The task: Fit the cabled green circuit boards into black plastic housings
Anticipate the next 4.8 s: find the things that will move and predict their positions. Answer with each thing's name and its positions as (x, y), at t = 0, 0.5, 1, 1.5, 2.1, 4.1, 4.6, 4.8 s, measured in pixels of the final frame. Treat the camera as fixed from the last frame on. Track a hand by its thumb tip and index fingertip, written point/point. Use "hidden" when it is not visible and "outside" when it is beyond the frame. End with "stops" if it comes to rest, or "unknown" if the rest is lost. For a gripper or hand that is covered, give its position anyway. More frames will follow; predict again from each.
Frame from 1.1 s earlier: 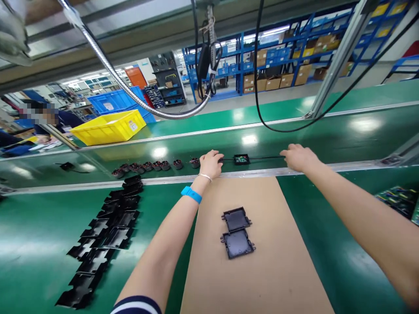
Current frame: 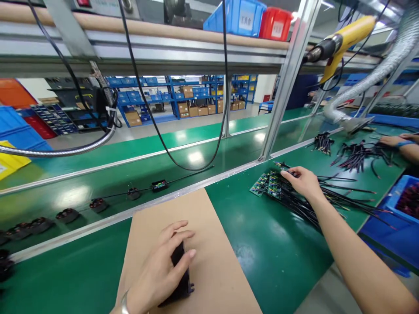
cabled green circuit board: hidden hidden (276, 171) (244, 184) (188, 198) hidden hidden hidden
left hand: (190, 253)/(193, 237) (237, 220)/(236, 215) (248, 199)/(246, 202) (257, 189)/(256, 185) (191, 210)/(214, 180) unknown
right hand: (283, 173)/(286, 173) (282, 164)/(282, 162) (283, 161)/(286, 158) (279, 262)/(261, 232) (244, 200)/(239, 201) unknown

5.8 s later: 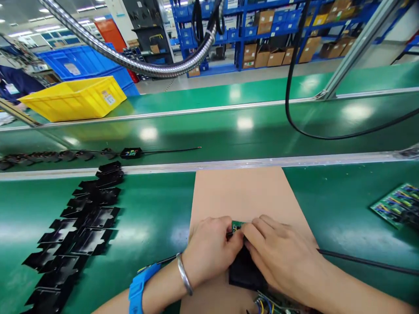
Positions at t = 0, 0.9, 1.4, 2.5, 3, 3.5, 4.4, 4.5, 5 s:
black plastic housing: (241, 244) (238, 235) (240, 241) (244, 241) (252, 241) (251, 243) (253, 240) stops
cabled green circuit board: (238, 228) (237, 229) (240, 236) (245, 241) (255, 239) stops
left hand: (238, 233)/(229, 244) (225, 238)/(237, 215) (227, 243)/(238, 230) (227, 239)/(231, 239) (247, 260)/(259, 250) (252, 261)/(251, 258) (243, 260)/(263, 245) (244, 262)/(262, 247) (243, 260)/(261, 234)
right hand: (257, 243)/(249, 246) (251, 235)/(246, 235) (248, 243)/(250, 246) (251, 245)/(245, 246) (284, 244)/(278, 243) (275, 246)/(272, 255) (274, 245)/(274, 252) (276, 248)/(271, 251) (276, 246)/(265, 239)

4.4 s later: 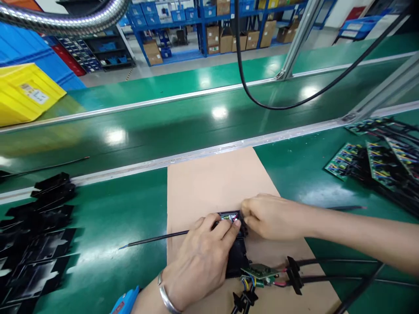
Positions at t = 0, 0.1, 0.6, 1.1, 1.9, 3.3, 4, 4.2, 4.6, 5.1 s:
black plastic housing: (230, 223) (229, 221) (228, 221) (228, 219) (228, 221) (114, 151) stops
black plastic housing: (237, 260) (237, 260) (237, 260) (237, 260) (237, 260) (237, 260) (228, 251) (228, 241) (224, 228) (222, 235)
cabled green circuit board: (230, 222) (229, 219) (229, 223) (227, 216) (228, 221) (114, 151) stops
cabled green circuit board: (261, 273) (261, 273) (261, 273) (261, 273) (261, 273) (228, 244) (230, 241) (233, 237) (233, 237) (228, 232)
left hand: (225, 245)/(242, 224) (226, 246)/(241, 227) (223, 245)/(237, 215) (227, 254)/(238, 210) (219, 246)/(222, 209) (235, 269)/(233, 291) (219, 274)/(223, 235) (219, 259)/(220, 228) (216, 248)/(215, 219) (215, 253)/(217, 222)
right hand: (252, 221)/(252, 228) (253, 224)/(250, 227) (253, 222)/(244, 218) (252, 217)/(243, 219) (245, 212)/(241, 215) (238, 236)/(232, 241) (242, 243)/(226, 238) (238, 231)/(225, 234) (238, 231)/(228, 233) (232, 227)/(228, 236)

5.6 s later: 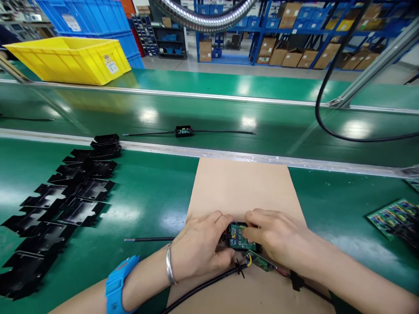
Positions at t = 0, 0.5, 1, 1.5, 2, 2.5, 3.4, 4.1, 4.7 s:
black plastic housing: (242, 237) (240, 241) (238, 240) (239, 239) (235, 237) (239, 236) (233, 238) (249, 239) (250, 241)
cabled green circuit board: (242, 237) (241, 240) (240, 239) (241, 241) (237, 237) (241, 239) (235, 235) (252, 239) (252, 241)
left hand: (229, 252)/(237, 224) (230, 252)/(236, 224) (228, 249)/(235, 228) (232, 233)/(228, 245) (224, 242)/(222, 241) (229, 244)/(238, 241) (228, 236)/(235, 238) (242, 255)/(259, 251) (243, 255)/(255, 256)
right hand: (253, 237)/(256, 246) (253, 242)/(250, 245) (247, 241)/(256, 248) (250, 240)/(251, 245) (246, 243)/(250, 251) (250, 242)/(247, 240) (237, 261)/(244, 266) (285, 243)/(284, 248) (267, 232)/(274, 252)

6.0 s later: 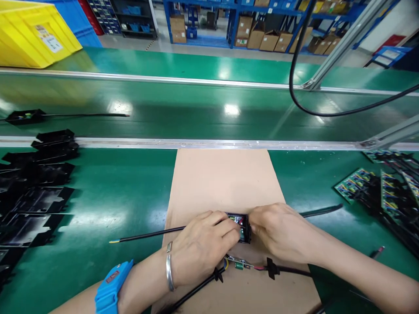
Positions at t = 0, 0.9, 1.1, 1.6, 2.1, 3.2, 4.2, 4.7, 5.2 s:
black plastic housing: (237, 228) (259, 224) (260, 232) (273, 239) (273, 254) (178, 107) stops
cabled green circuit board: (237, 228) (258, 226) (260, 232) (275, 242) (273, 254) (178, 107) stops
cabled green circuit board: (240, 263) (240, 263) (240, 263) (240, 263) (240, 263) (240, 263) (251, 268) (257, 271) (244, 234)
black plastic housing: hidden hidden hidden hidden hidden hidden (66, 206) (248, 205) (227, 208)
black plastic housing: hidden hidden hidden hidden hidden hidden outside (263, 248) (272, 248)
left hand: (228, 244)/(241, 238) (225, 244)/(247, 228) (225, 245)/(248, 228) (225, 246)/(247, 222) (220, 249)/(232, 207) (186, 175)/(192, 152) (32, 236)/(80, 208) (244, 215)/(244, 211) (242, 235)/(239, 240)
right hand: (260, 225)/(264, 238) (260, 225)/(252, 232) (261, 226)/(255, 235) (261, 226)/(257, 236) (275, 235)/(267, 226) unknown

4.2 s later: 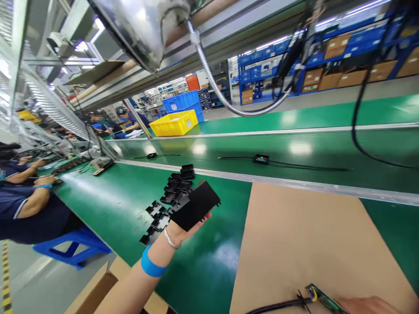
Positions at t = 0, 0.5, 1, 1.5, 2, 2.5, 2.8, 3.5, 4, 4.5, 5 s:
cabled green circuit board: (334, 305) (340, 310) (321, 264) (322, 233) (319, 291) (297, 276) (300, 254) (298, 260) (299, 267) stops
cabled green circuit board: hidden hidden hidden hidden (417, 260) (384, 217) stops
black plastic housing: (204, 197) (328, 239) (300, 231) stops
black plastic housing: (188, 215) (340, 270) (347, 264) (347, 264) (347, 264) (347, 264) (347, 264) (301, 254) (301, 257) (298, 261) (305, 258)
brown cardboard sheet: (314, 257) (314, 257) (314, 257) (321, 278) (294, 270) stops
left hand: (200, 204)/(209, 200) (320, 246)/(320, 242) (319, 265)/(315, 268) (332, 236)/(312, 243) (316, 288)/(308, 291) (293, 275)/(292, 281) (298, 257)/(294, 261) (285, 270)/(294, 245) (289, 278)/(294, 252) (290, 282)/(293, 252) (275, 257)/(280, 264)

